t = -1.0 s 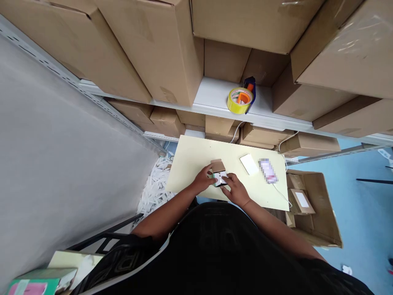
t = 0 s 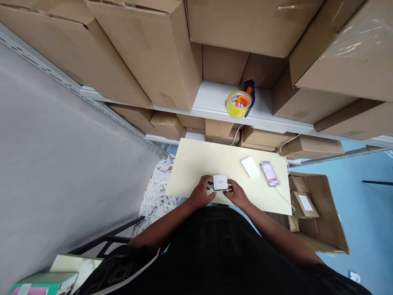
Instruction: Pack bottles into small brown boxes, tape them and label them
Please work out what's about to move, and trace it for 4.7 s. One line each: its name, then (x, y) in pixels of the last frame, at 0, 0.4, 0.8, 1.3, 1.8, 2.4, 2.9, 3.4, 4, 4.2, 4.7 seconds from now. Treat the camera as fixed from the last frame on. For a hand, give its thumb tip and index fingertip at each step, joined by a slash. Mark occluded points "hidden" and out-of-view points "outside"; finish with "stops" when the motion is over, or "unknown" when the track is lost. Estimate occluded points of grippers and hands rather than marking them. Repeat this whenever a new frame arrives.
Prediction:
green and white product box: (220, 183) (206, 168) (193, 146) stops
blue and orange tape dispenser: (241, 101) (241, 101) (241, 101) (241, 101) (241, 101) (244, 140) (235, 182) (240, 183) stops
left hand: (214, 194)/(214, 178) (204, 177)/(201, 162) (190, 156)/(189, 144) (186, 163)/(183, 153) (181, 184)/(183, 180) (177, 189)/(180, 183) (184, 195)/(186, 190) (201, 225)/(199, 216) outside outside outside
right hand: (224, 192)/(226, 181) (208, 178)/(208, 165) (192, 158)/(193, 146) (209, 167)/(209, 163) (250, 102)/(258, 101) (245, 147)/(248, 143) (238, 186)/(240, 182) (248, 186)/(246, 178) (201, 250)/(200, 233) outside/(182, 279) outside

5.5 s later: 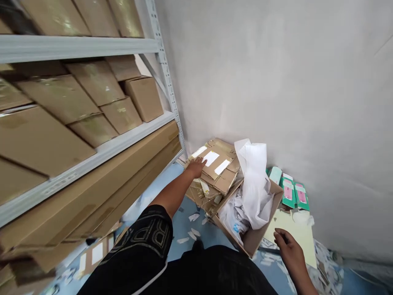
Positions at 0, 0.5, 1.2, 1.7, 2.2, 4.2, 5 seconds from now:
small brown carton with white labels: (212, 160) (213, 159) (205, 137) (252, 166) outside hidden outside
left hand: (200, 172)/(206, 161) (204, 173)/(209, 169) (187, 145)/(189, 142) (206, 167)/(210, 163) outside outside outside

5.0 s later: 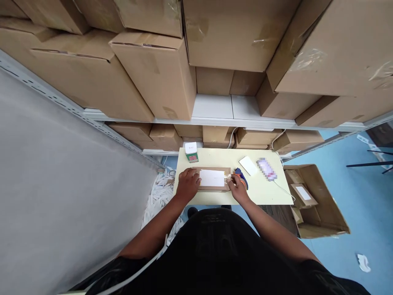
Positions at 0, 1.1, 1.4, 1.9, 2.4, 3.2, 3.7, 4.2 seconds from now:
blue and orange tape dispenser: (241, 177) (213, 173) (212, 174) (218, 177) (217, 178) (252, 179) (247, 184) (248, 182)
small brown carton with white labels: (211, 179) (209, 184) (208, 185) (210, 182) (213, 186) (215, 180) (213, 181) (216, 187)
left hand: (200, 179)/(201, 179) (197, 170)/(203, 174) (198, 174)/(201, 178) (190, 179)/(191, 178) (208, 196)/(206, 170) (206, 193)/(206, 169) (206, 195)/(203, 172) (198, 185)/(197, 180)
right hand: (229, 181)/(229, 177) (225, 178)/(219, 170) (224, 179)/(217, 171) (229, 181)/(223, 174) (227, 182)/(221, 172) (259, 185)/(253, 174) (251, 184)/(249, 178) (243, 181)/(237, 183)

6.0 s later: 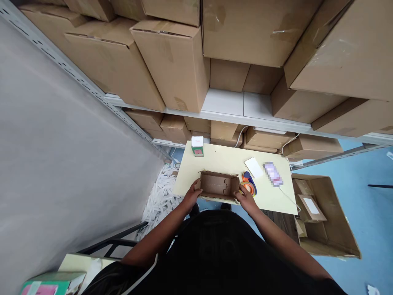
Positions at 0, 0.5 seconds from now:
left hand: (201, 189)/(200, 180) (205, 197)/(203, 189)
right hand: (234, 191)/(235, 184) (242, 182)/(237, 177)

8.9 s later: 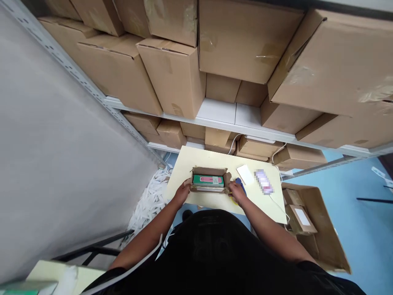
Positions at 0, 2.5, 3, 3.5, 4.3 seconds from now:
green and white product box: (208, 181) outside outside outside outside
small brown carton with white labels: (209, 180) outside outside outside outside
right hand: (227, 184)/(225, 185) outside outside outside outside

